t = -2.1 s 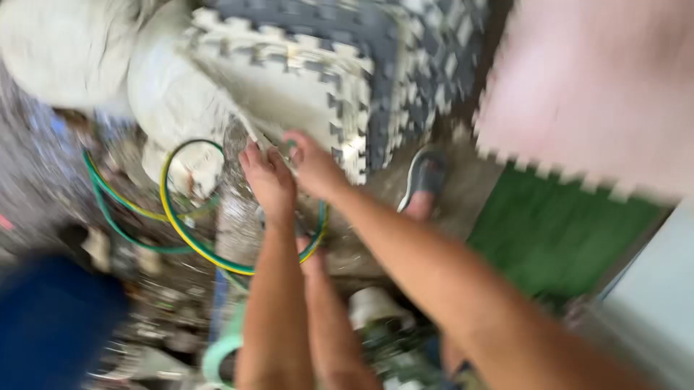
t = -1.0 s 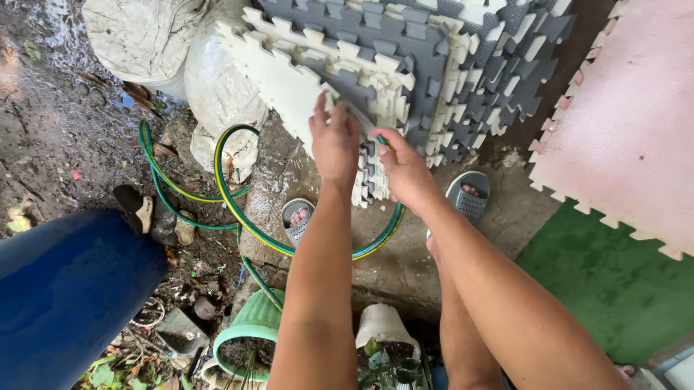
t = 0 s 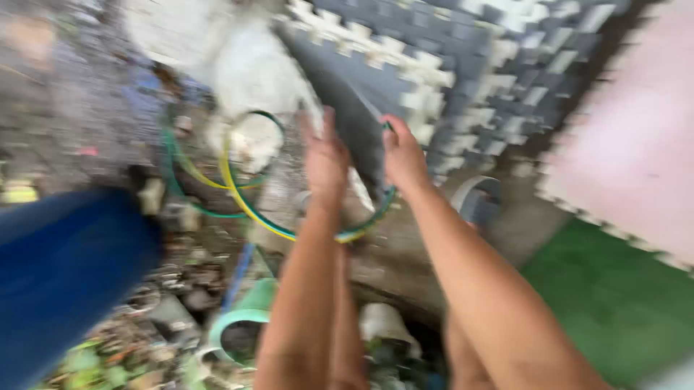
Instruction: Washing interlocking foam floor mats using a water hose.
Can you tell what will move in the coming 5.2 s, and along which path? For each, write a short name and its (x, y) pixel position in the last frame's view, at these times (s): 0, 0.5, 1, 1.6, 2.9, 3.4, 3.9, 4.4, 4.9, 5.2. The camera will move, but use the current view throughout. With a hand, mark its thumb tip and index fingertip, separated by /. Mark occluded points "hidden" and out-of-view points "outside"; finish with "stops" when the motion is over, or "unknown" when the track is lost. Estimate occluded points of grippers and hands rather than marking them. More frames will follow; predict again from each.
green and yellow garden hose: (258, 219) (294, 196) (297, 206) (273, 237) hidden (403, 282) (346, 214) (346, 211) (324, 194) (322, 186)
bunch of white and gray foam mats: (331, 119) (360, 81) (346, 82) (333, 134) hidden hidden hidden hidden hidden hidden
bunch of white foam mats: hidden hidden (386, 96) (386, 96) (386, 96) (386, 96) (386, 96) (386, 96) (385, 77) (387, 77)
left hand: (336, 143)/(327, 106) (404, 116)/(418, 65) (386, 111)/(385, 91) (325, 162)/(313, 161) unknown
right hand: (371, 132)/(361, 123) (439, 125)/(433, 113) (408, 132)/(397, 120) (349, 187)/(342, 175) (426, 219)/(435, 198) (413, 224)/(400, 196) (365, 275)/(367, 276) (468, 149)/(464, 132) (457, 141)/(451, 130) (450, 144)/(444, 132)

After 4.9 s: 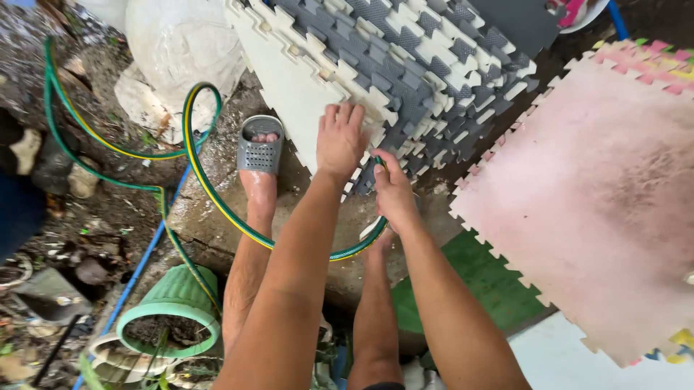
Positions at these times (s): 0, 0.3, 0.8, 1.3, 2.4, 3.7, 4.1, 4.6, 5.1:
green and yellow garden hose: (230, 217) (227, 209) (225, 212) (229, 213) (204, 238) (329, 260) (349, 253) (369, 246) (395, 255)
bunch of white foam mats: (304, 92) (305, 92) (312, 92) (309, 90) (300, 119) (468, 8) outside outside outside
left hand: (365, 135)/(361, 107) (364, 137)/(364, 114) (373, 141)/(379, 103) (363, 124)/(363, 112) (329, 165)/(324, 149) (481, 127)/(516, 99) unknown
right hand: (376, 167)/(372, 152) (369, 168)/(364, 154) (377, 164)/(373, 152) (383, 162)/(377, 148) (346, 198)/(341, 184) (416, 206)/(430, 187) (406, 218)/(415, 198) (402, 195)/(404, 178) (428, 196)/(432, 179)

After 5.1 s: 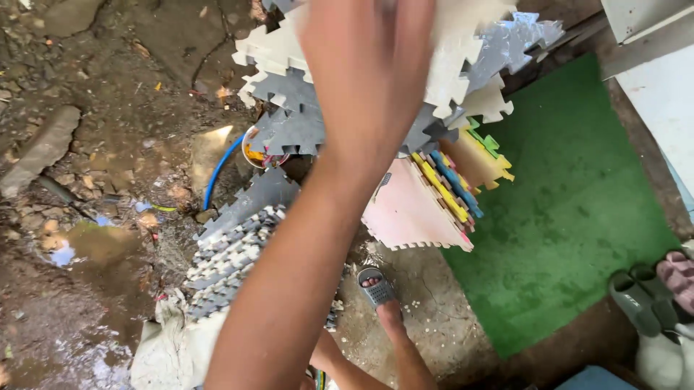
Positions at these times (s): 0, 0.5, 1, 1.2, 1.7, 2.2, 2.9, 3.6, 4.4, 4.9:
green and yellow garden hose: (321, 379) (221, 389) outside outside outside outside outside outside outside outside
bunch of white foam mats: (360, 91) (404, 81) (404, 81) (404, 81) hidden hidden hidden hidden hidden hidden
bunch of gray foam mats with a white front mat: (206, 330) (206, 330) (206, 330) (206, 330) (215, 343) (185, 349) (170, 360) (185, 371) outside outside
right hand: (291, 331)/(292, 316) (289, 326)/(280, 318) (282, 331)/(281, 321) (284, 333)/(284, 324) (273, 337)/(269, 319) (262, 351)/(260, 342) (258, 351)/(256, 340) outside/(243, 388) outside outside

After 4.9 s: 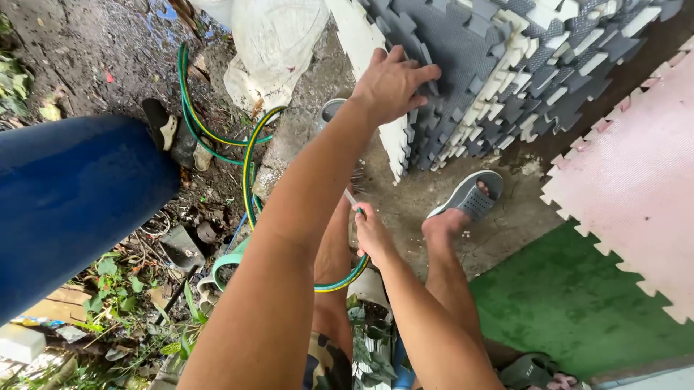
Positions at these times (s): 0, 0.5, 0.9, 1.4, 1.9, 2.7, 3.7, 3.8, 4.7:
green and yellow garden hose: (250, 211) (255, 206) (262, 191) (300, 256) (291, 244) (333, 213) (352, 269) (355, 253) (347, 235)
bunch of gray foam mats with a white front mat: (380, 81) (388, 82) (388, 59) (390, 40) (410, 25) (460, 109) hidden hidden (580, 76)
left hand: (424, 103)/(433, 75) (423, 102)/(434, 75) (409, 90)/(412, 74) (414, 85)/(413, 71) (416, 83)/(413, 71) (453, 87)/(446, 86) unknown
right hand: (358, 214)/(353, 211) (358, 216)/(354, 209) (402, 241)/(401, 236) (386, 246)/(382, 239) (381, 226)/(379, 218) (460, 229)/(465, 237) (440, 231)/(438, 236) (451, 222)/(446, 227) (458, 230)/(455, 224)

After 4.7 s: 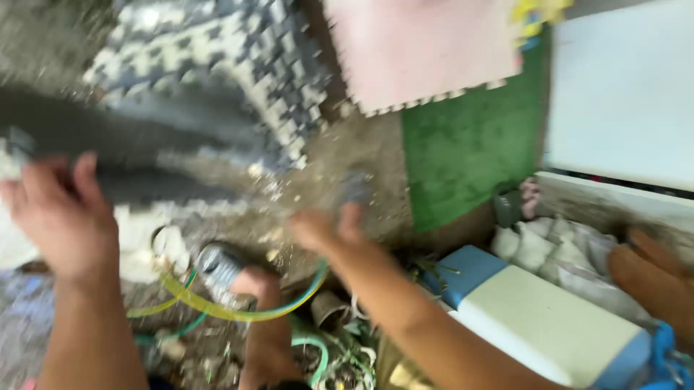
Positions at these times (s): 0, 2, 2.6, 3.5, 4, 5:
green and yellow garden hose: (239, 315) (241, 174) (240, 235) (132, 204) (133, 213) (185, 252)
bunch of gray and white foam mats: hidden (233, 159) (233, 159) (194, 145) (199, 142) (204, 144)
right hand: (307, 232)/(306, 230) (236, 178)/(245, 165) (265, 158)/(261, 146) (259, 152)/(259, 147) (261, 156)/(261, 154) (247, 173)/(245, 167)

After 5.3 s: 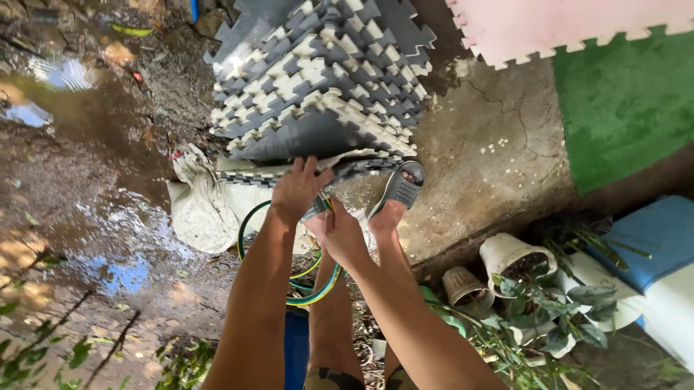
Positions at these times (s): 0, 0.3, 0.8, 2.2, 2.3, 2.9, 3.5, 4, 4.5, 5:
green and yellow garden hose: (304, 300) (301, 292) (301, 280) (322, 168) (324, 174) (341, 168) (334, 206) (325, 259) (316, 248) (327, 239)
bunch of gray and white foam mats: (304, 171) (301, 172) (297, 150) hidden hidden hidden hidden hidden hidden hidden
single cream foam mat: hidden hidden hidden hidden hidden hidden hidden (317, 75) (316, 90) (303, 82)
left hand: (313, 184)/(328, 170) (312, 197)/(318, 184) (272, 174)/(274, 158) outside unknown
right hand: (330, 211)/(329, 198) (332, 207)/(332, 192) (354, 193)/(354, 183) (322, 174)/(327, 157) (324, 176)/(329, 159) (338, 172)/(344, 155) (361, 186)/(358, 176) (313, 164)/(309, 137) (310, 149)/(309, 124) (320, 167)/(314, 142)

